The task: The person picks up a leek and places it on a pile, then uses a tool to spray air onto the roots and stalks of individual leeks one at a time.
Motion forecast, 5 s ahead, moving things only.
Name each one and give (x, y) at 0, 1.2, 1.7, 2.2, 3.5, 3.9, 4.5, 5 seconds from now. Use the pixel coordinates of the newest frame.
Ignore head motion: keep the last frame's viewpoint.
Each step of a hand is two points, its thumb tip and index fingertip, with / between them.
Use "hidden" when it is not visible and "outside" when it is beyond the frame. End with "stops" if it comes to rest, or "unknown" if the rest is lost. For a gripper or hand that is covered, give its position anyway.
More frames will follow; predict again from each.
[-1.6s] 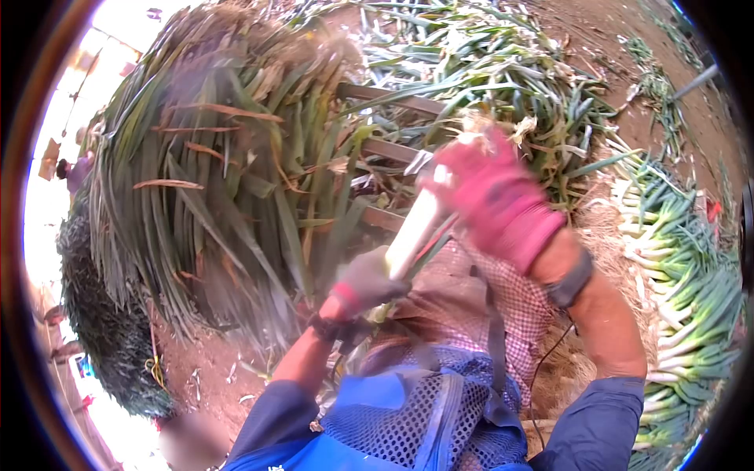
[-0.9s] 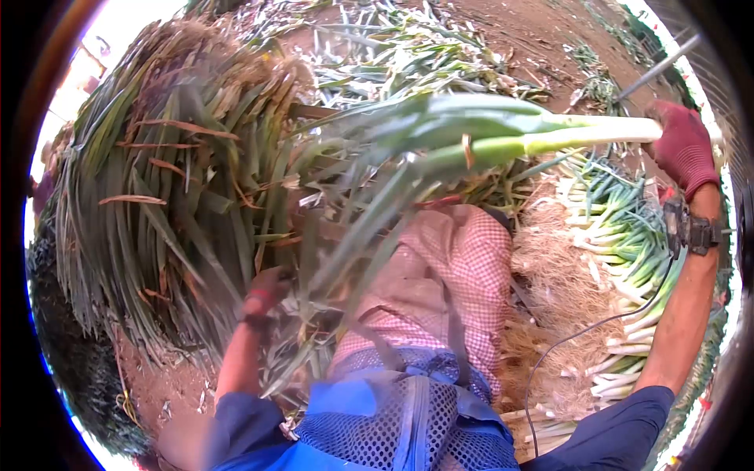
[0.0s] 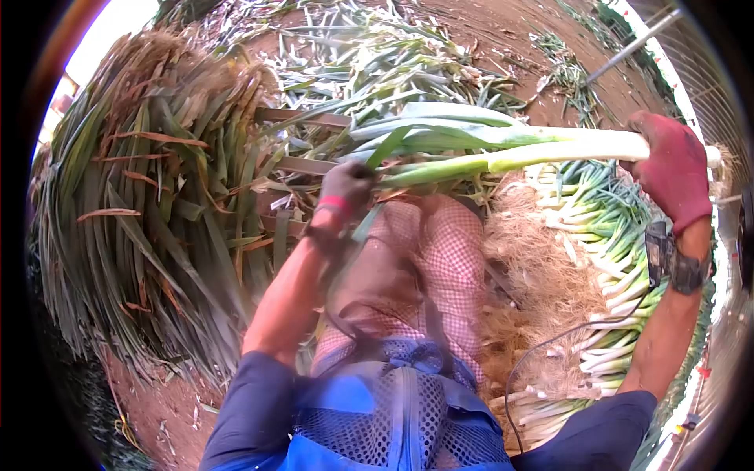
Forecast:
air spray gun with hose: hidden hidden hidden hidden hidden hidden (502, 224) (216, 370)
handful of loose leek leaves: (363, 230) (353, 246) (349, 248) (343, 105) hidden hidden hidden hidden
left hand: (374, 173)/(374, 172) (305, 263)/(299, 253) (338, 273)/(325, 262) (276, 70)/(278, 61) (316, 383)/(313, 380) (314, 365)/(321, 361) (321, 284)/(335, 273) (225, 375)/(233, 364)
right hand: (640, 156)/(637, 122) (617, 342)/(620, 340) (507, 286)/(506, 282) (498, 287)/(497, 283) (528, 324)/(515, 325) (515, 331)/(512, 332) (580, 342)/(560, 349) (418, 407)/(411, 391)

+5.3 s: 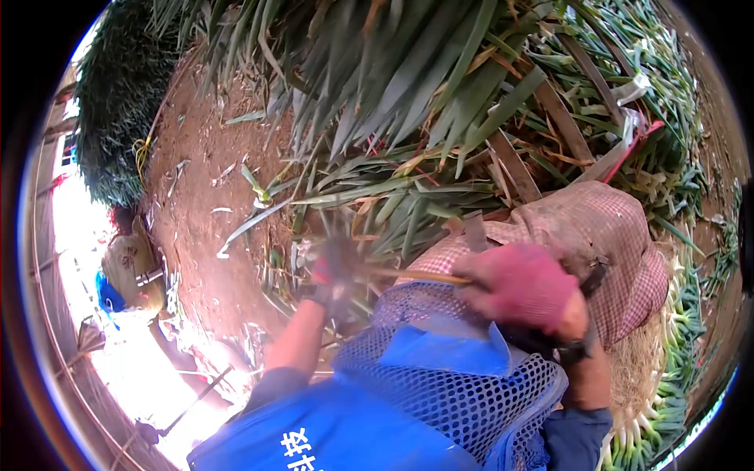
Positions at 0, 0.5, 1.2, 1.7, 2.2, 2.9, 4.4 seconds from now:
air spray gun with hose: (337, 245) (353, 220) (376, 185) (393, 173) (443, 191) (400, 239) (457, 202)
left hand: (342, 233)/(348, 234) (347, 287)/(354, 291) (381, 188)/(379, 188) (397, 173)/(395, 182) (444, 200)/(447, 195) (393, 243)/(391, 253) (448, 202)/(447, 215)
right hand: (462, 294)/(468, 284) (427, 284)/(427, 269) (462, 234)/(462, 206) (485, 226)/(486, 201) (501, 218)/(499, 195) (511, 201)/(502, 186) (517, 188)/(508, 178)

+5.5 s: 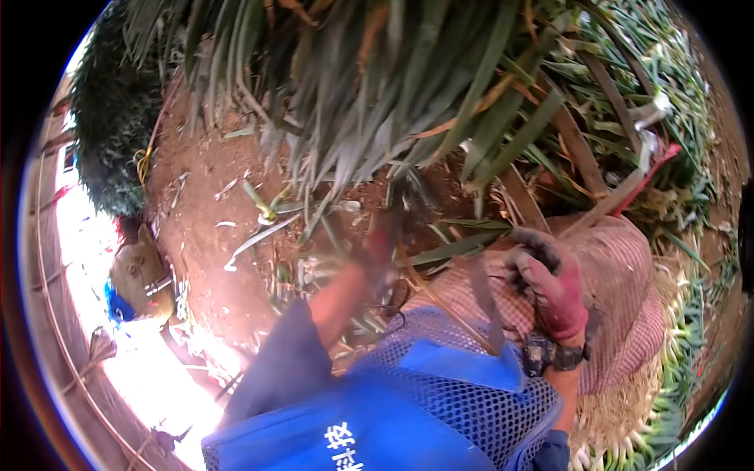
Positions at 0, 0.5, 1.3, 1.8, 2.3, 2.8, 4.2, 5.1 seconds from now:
air spray gun with hose: (397, 203) (394, 196) (388, 185) (404, 250) (415, 225) (503, 240) (718, 338) (698, 269)
left hand: (401, 214)/(396, 217) (336, 295)/(335, 300) (392, 185)/(391, 175) (404, 269)/(405, 265) (399, 238)/(402, 240) (466, 277)/(477, 271) (701, 332)/(704, 320) (397, 30)/(411, 35)
right hand: (527, 257)/(518, 235) (504, 252)/(499, 235) (509, 262)/(507, 237) (512, 263)/(509, 240) (527, 293)/(524, 260) (548, 332)/(543, 296) (669, 371)/(672, 348) (656, 329)/(653, 311)

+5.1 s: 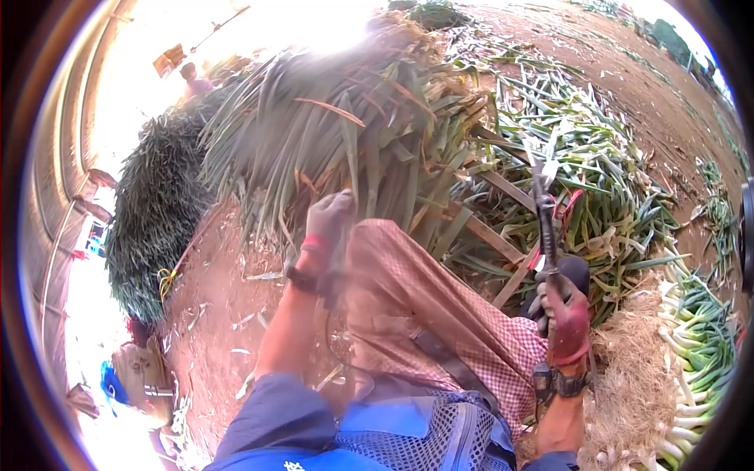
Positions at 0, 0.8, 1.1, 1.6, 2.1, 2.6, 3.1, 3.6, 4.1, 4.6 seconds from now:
air spray gun with hose: (545, 224) (422, 205) (455, 213) (521, 171) (520, 150) (504, 160) (498, 142) (513, 162) (529, 215) (514, 249)
bundle of unpeeled leeks: hidden hidden (311, 60) (311, 60) (325, 61) (329, 85) (319, 101) (385, 124) (410, 201) (428, 213)
left hand: (347, 191)/(354, 193) (429, 208)/(437, 207) (426, 202)/(429, 200) (285, 83)/(280, 83) (288, 28)/(284, 38) (295, 51)/(302, 54) (277, 76)/(279, 70) (334, 86)/(331, 86) (450, 139)/(429, 140) (439, 180)/(418, 151)
right hand: (547, 282)/(539, 276) (442, 259)/(461, 222) (454, 248)/(459, 230) (520, 181)/(515, 175) (519, 152)/(525, 160) (501, 155)/(513, 171) (491, 144)/(495, 151) (522, 176)/(510, 165) (531, 233)/(521, 228) (507, 264)/(517, 251)

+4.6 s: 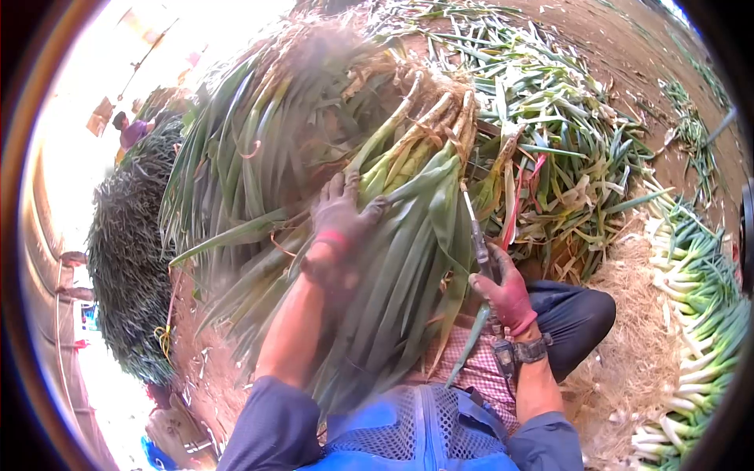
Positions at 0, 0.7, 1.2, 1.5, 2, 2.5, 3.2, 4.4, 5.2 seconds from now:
air spray gun with hose: (482, 253) (506, 244) (505, 217) (516, 174) (549, 178) (589, 172) (572, 183) (499, 206) (506, 162)
bundle of unpeeled leeks: (383, 218) (377, 184) stops
single leek: (501, 177) (506, 176) (495, 182) (495, 179) (494, 161) (509, 168) hidden hidden hidden
single leek: hidden (472, 167) (472, 167) (472, 167) (472, 167) (472, 167) (472, 167) (466, 182) (473, 181)
left hand: (380, 196)/(349, 165) (507, 209)/(497, 197) (489, 211)/(478, 200) (490, 199)/(478, 195) (503, 167)/(494, 161) (513, 174)/(504, 171) (506, 153)/(498, 137) (465, 179)/(456, 172) (465, 172)/(456, 170)
right hand: (476, 274)/(485, 251) (497, 262)/(519, 230) (505, 232)/(518, 203) (514, 187)/(526, 167) (543, 191)/(555, 171) (581, 185)/(589, 173) (565, 204)/(578, 178) (498, 226)/(506, 199) (505, 178)/(515, 156)

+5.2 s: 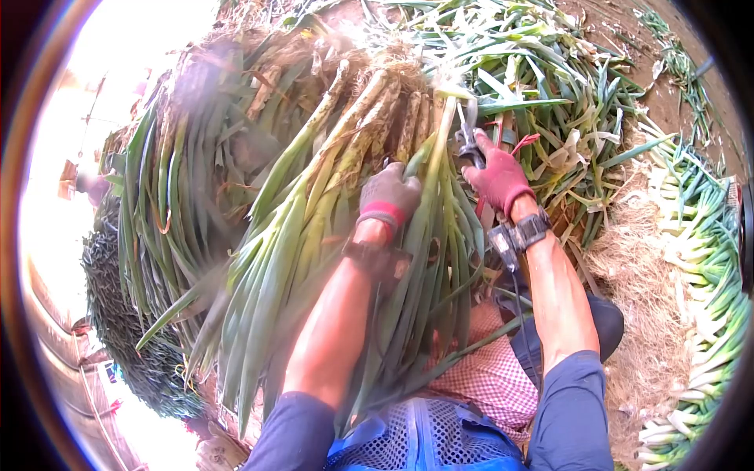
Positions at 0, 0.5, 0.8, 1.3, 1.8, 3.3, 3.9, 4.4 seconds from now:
air spray gun with hose: (469, 145) (491, 223) (512, 247) (478, 245) (462, 154) (457, 273) (430, 159) (457, 254)
single leek: (431, 174) (450, 190) (520, 274) hidden hidden hidden hidden hidden
single leek: hidden (449, 226) (449, 226) (459, 235) (441, 182) hidden hidden hidden
single leek: hidden hidden (400, 175) (400, 175) (400, 175) (398, 200) (397, 191) (413, 196)
left hand: (413, 175)/(404, 170) (455, 218)/(438, 195) (517, 300)/(506, 288) (451, 217)/(444, 208) (469, 209)/(438, 195) (414, 249)/(406, 246) (407, 217)/(384, 200) (427, 235)/(396, 220)
right hand: (470, 169)/(480, 133) (487, 245)/(500, 196) (510, 277)/(524, 225) (493, 271)/(488, 228) (473, 175)/(467, 138) (467, 305)/(467, 255) (433, 182)/(439, 144) (465, 277)/(466, 229)

